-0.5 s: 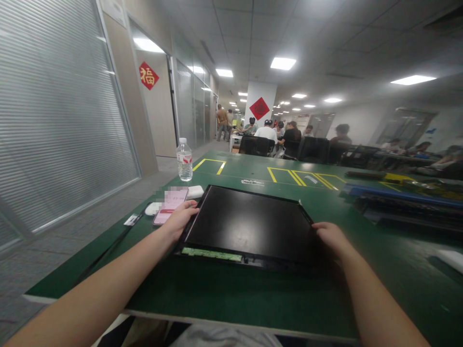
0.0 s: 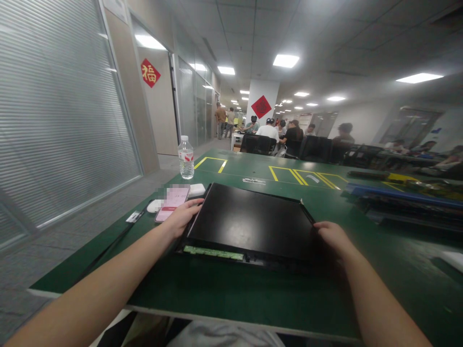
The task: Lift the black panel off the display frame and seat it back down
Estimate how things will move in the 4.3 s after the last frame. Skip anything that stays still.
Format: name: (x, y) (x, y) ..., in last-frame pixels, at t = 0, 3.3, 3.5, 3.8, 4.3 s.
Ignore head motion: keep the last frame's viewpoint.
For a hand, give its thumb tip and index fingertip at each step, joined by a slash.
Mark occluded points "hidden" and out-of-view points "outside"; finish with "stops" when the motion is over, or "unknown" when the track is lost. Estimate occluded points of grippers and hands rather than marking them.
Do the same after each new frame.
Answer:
black display panel: (251, 221) (349, 214) (345, 212) (339, 210) (331, 208)
left hand: (210, 207)/(206, 201) (214, 228)/(217, 209) (214, 228)/(218, 213) (214, 229)/(219, 217) (215, 230)/(219, 219)
right hand: (321, 234)/(312, 227) (364, 218)/(376, 217) unknown

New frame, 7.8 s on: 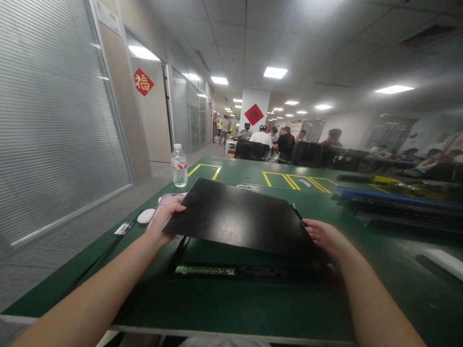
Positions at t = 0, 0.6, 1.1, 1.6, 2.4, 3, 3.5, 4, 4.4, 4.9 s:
black display panel: (242, 213) (240, 214) (243, 216) (245, 219) (246, 223) stops
left hand: (187, 209)/(191, 199) (193, 207)/(193, 200) (197, 211)/(196, 203) (202, 215)/(201, 205) (204, 218)/(202, 210) (203, 221)/(201, 213) stops
right hand: (305, 224)/(301, 222) (309, 225)/(304, 219) (308, 223)/(307, 222) (313, 222)/(311, 225) (315, 226)/(313, 227) (315, 228)/(312, 230) stops

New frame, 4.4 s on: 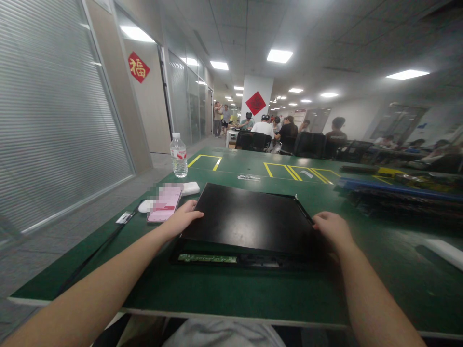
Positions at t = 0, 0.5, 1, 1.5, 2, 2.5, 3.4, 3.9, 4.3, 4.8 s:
left hand: (205, 213)/(203, 206) (205, 214)/(203, 206) (205, 214)/(203, 206) (205, 212)/(205, 205) (206, 214)/(203, 202) (205, 213)/(202, 204) (206, 222)/(200, 213) stops

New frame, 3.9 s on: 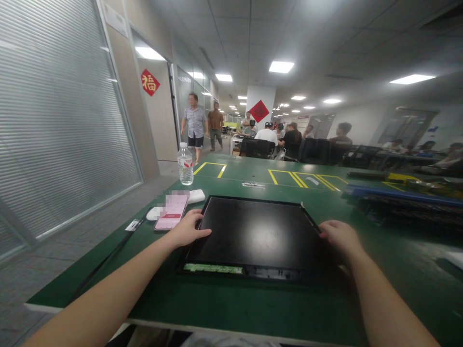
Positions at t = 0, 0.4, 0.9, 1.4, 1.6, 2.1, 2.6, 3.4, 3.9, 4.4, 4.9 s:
left hand: (212, 231)/(207, 222) (212, 232)/(207, 221) (212, 232)/(207, 222) (212, 249)/(218, 224) (207, 259)/(221, 230) (203, 262)/(223, 233) (203, 259)/(224, 238) (198, 226)/(207, 222) (198, 226)/(207, 223) (197, 227)/(207, 221) (197, 227)/(208, 216)
right hand: (322, 226)/(319, 229) (322, 226)/(319, 229) (323, 227)/(320, 230) (318, 226)/(315, 224) (309, 230)/(304, 225) (310, 231)/(304, 227) (310, 231)/(305, 227) (321, 236)/(312, 230) (319, 237)/(311, 230) stops

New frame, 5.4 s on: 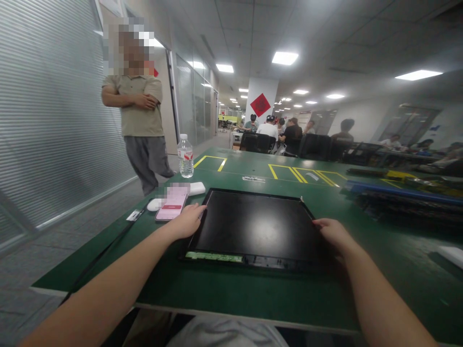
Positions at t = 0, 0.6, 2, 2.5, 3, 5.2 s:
left hand: (196, 219)/(206, 208) (198, 217)/(211, 206) (212, 213)/(210, 201) (212, 210)/(209, 197) (212, 209)/(212, 197) (215, 212)/(217, 205)

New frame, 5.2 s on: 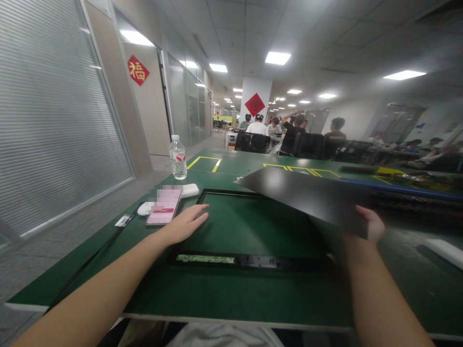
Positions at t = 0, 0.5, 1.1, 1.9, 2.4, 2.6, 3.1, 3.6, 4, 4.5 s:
black display panel: hidden (345, 206) (337, 206) (328, 204) (320, 203) (320, 203) (322, 202) (294, 192) (274, 192) (264, 184)
left hand: (209, 214)/(210, 207) (210, 225)/(212, 214) (210, 226)/(213, 216) (210, 227)/(213, 218) (210, 228)/(213, 218) (210, 228)/(213, 219) (210, 227)/(213, 218) (205, 207)/(201, 194) (200, 199)/(200, 194) (202, 202)/(195, 193)

